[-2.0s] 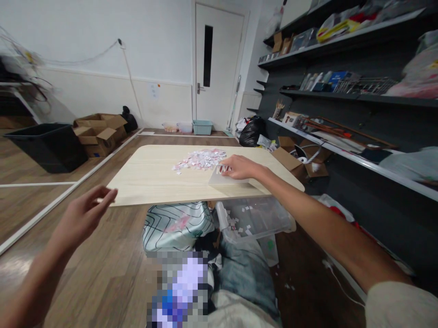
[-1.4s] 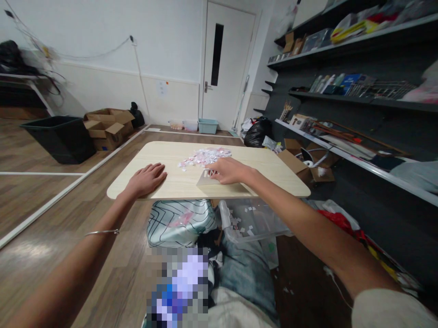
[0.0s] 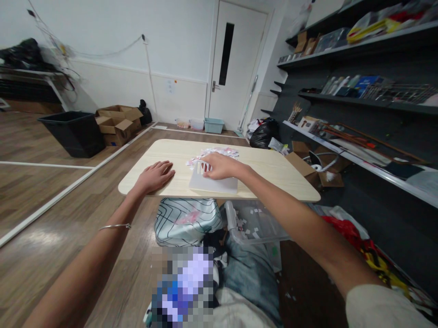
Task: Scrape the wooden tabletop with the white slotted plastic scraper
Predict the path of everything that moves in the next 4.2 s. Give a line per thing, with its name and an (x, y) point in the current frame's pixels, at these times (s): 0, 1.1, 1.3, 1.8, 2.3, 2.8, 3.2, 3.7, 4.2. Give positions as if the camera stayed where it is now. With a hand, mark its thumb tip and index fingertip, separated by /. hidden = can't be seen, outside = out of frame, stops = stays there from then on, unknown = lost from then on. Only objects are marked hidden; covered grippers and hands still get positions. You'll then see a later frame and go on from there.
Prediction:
white slotted plastic scraper: (213, 178) (248, 184) (275, 184) (274, 181) (257, 181) (215, 179) (214, 180) (214, 184) (221, 184)
right hand: (207, 174)/(204, 173) (241, 178)/(237, 173) (267, 179)/(265, 176) (264, 179)/(266, 174) (247, 178)/(250, 174) (207, 172)/(206, 167) (205, 173)/(206, 170) (205, 180)/(207, 173) (213, 180)/(213, 175)

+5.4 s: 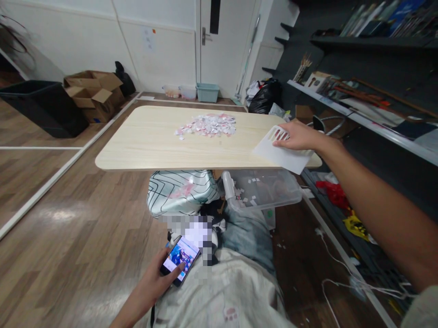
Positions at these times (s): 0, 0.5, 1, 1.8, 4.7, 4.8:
white slotted plastic scraper: (282, 150) (275, 149) (261, 149) (241, 143) (238, 155) (236, 155)
left hand: (185, 259)/(180, 254) (177, 255)/(180, 254) (182, 252)/(184, 240) unknown
right hand: (270, 144)/(277, 140) (264, 146)/(265, 142) (254, 144)/(253, 142) (236, 134)/(234, 135) (231, 148)/(235, 147) (229, 148)/(233, 147)

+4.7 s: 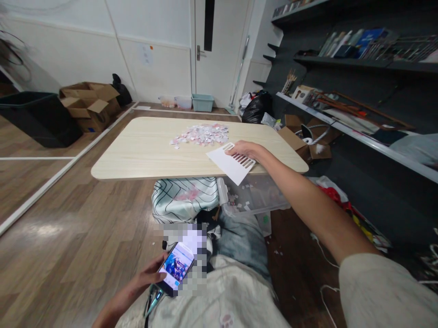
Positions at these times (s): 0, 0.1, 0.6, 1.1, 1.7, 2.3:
white slotted plastic scraper: (231, 162) (229, 163) (222, 164) stops
right hand: (224, 156)/(228, 154) (222, 156)/(226, 155) (214, 158)/(218, 156) (208, 163)/(214, 159) (210, 166)/(213, 161) (209, 161)/(214, 158)

